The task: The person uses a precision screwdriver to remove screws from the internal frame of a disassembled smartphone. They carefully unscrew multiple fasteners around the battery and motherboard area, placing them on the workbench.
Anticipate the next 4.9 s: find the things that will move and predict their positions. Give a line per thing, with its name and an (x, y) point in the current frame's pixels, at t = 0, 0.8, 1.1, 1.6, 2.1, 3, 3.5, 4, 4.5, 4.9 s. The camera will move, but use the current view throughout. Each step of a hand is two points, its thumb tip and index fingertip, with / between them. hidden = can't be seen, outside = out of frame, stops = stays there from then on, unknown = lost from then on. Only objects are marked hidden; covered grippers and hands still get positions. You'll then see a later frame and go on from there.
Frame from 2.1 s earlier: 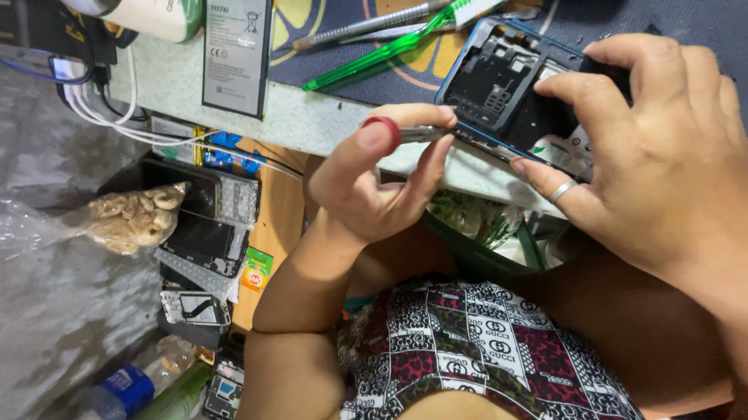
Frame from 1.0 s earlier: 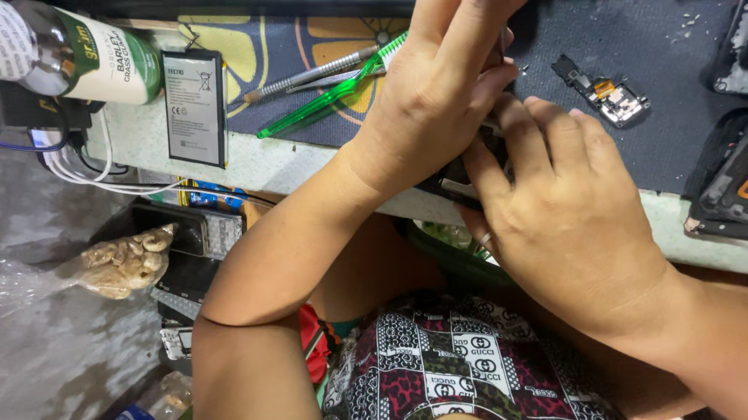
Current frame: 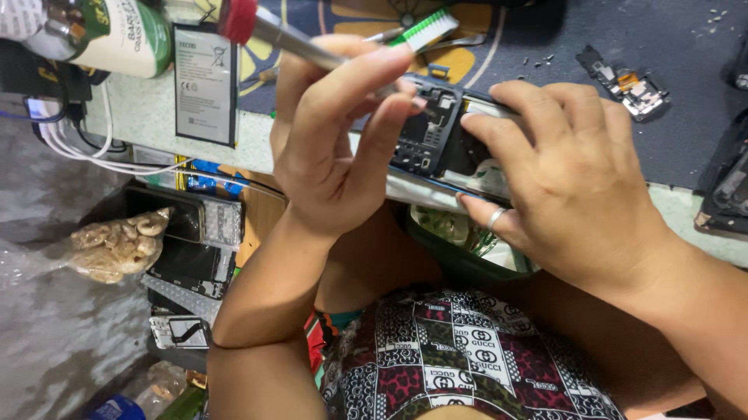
precision screwdriver with red cap: (321, 56) (352, 185) (381, 189) (379, 189) (394, 186) (409, 185) (420, 194) (432, 204) (415, 192) (393, 189)
disassembled smartphone with blue frame: (467, 146) (470, 131) (472, 132) (475, 130) stops
left hand: (400, 93)/(388, 56) (394, 178)/(320, 169) (417, 184)/(363, 191) (413, 181)/(358, 196) (425, 180)/(381, 196) (428, 189)/(418, 197) (421, 180)/(426, 168) (442, 207)/(443, 188) (440, 202)/(435, 195) (430, 184)/(402, 180)
right hand: (472, 204)/(474, 118) (480, 189)/(488, 116) (482, 189)/(489, 119) stops

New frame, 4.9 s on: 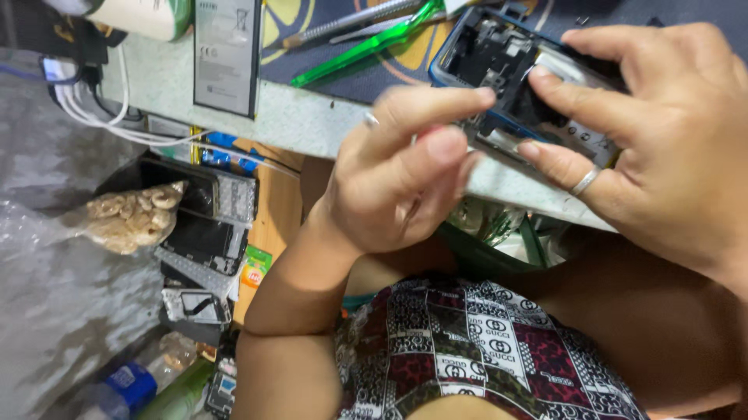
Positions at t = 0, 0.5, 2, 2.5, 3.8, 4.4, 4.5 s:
precision screwdriver with red cap: (436, 149) (405, 143) (460, 166) (453, 165) (435, 151) (375, 134) (375, 65)
left hand: (473, 148)/(455, 134) (447, 148)/(380, 112) (493, 165)/(503, 160) (479, 175)/(474, 146) (460, 156)/(415, 143) (428, 140)/(272, 87) (446, 94)/(286, 7)

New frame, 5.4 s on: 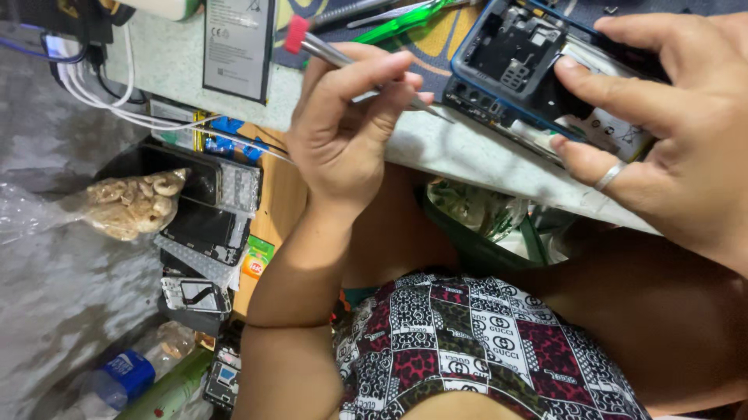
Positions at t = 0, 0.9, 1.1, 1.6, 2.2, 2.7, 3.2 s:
precision screwdriver with red cap: (365, 71) hidden hidden outside outside outside outside
disassembled smartphone with blue frame: (549, 84) (590, 81) (592, 81) (553, 82) (548, 91) (555, 86) (558, 85)
left hand: (408, 89)/(402, 70) outside outside outside outside outside outside
right hand: (567, 144)/(573, 73) (575, 140)/(593, 32) (578, 144)/(590, 32) (567, 167)/(579, 57) (553, 182)/(574, 64) (546, 173)/(592, 71) (553, 172)/(595, 72)

